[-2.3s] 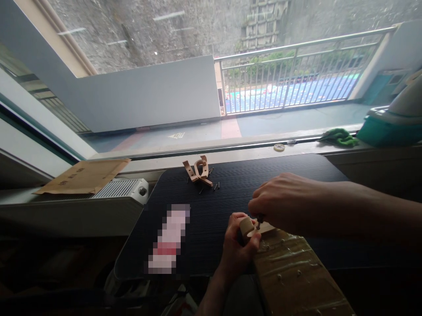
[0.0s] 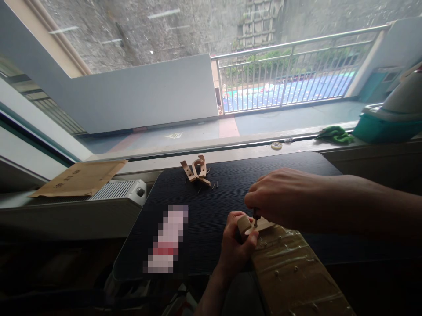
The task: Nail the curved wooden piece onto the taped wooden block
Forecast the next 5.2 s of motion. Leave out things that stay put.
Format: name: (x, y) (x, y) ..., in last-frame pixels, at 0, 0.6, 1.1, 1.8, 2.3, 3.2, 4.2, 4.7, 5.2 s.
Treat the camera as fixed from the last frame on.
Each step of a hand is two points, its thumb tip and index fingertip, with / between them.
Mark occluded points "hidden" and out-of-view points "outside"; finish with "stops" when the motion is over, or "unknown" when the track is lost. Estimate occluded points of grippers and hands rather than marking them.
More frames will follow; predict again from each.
right hand: (273, 210)/(274, 218) (270, 211)/(271, 215) (255, 203)/(268, 208) (260, 209)/(272, 215) (271, 209)/(271, 216) (270, 207)/(273, 215) (262, 208)/(272, 212) (267, 210)/(272, 216) (273, 212)/(270, 218)

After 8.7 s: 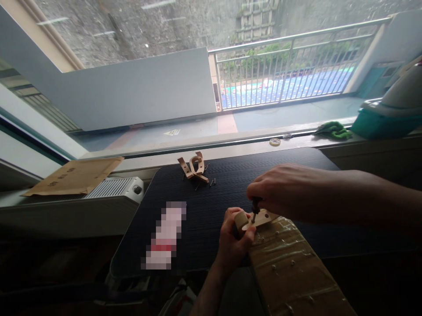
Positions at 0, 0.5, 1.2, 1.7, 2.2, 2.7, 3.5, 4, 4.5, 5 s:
right hand: (271, 202)/(272, 210) (275, 208)/(271, 217) (271, 211)/(272, 217) (263, 206)/(270, 211) (274, 207)/(273, 214) (266, 208)/(273, 211) (269, 209)/(272, 213) (260, 206)/(267, 211) (270, 210)/(270, 217) (262, 205)/(272, 210)

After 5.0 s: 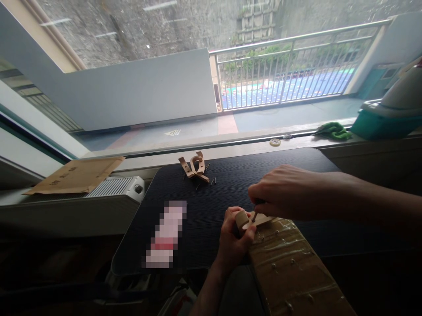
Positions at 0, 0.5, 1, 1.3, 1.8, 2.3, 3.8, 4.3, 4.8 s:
right hand: (262, 203)/(272, 209) (267, 204)/(271, 212) (273, 207)/(274, 211) (268, 202)/(271, 209) (268, 204)/(272, 208) (261, 202)/(271, 207) (267, 201)/(270, 209) (270, 206)/(271, 210) (261, 204)/(272, 208)

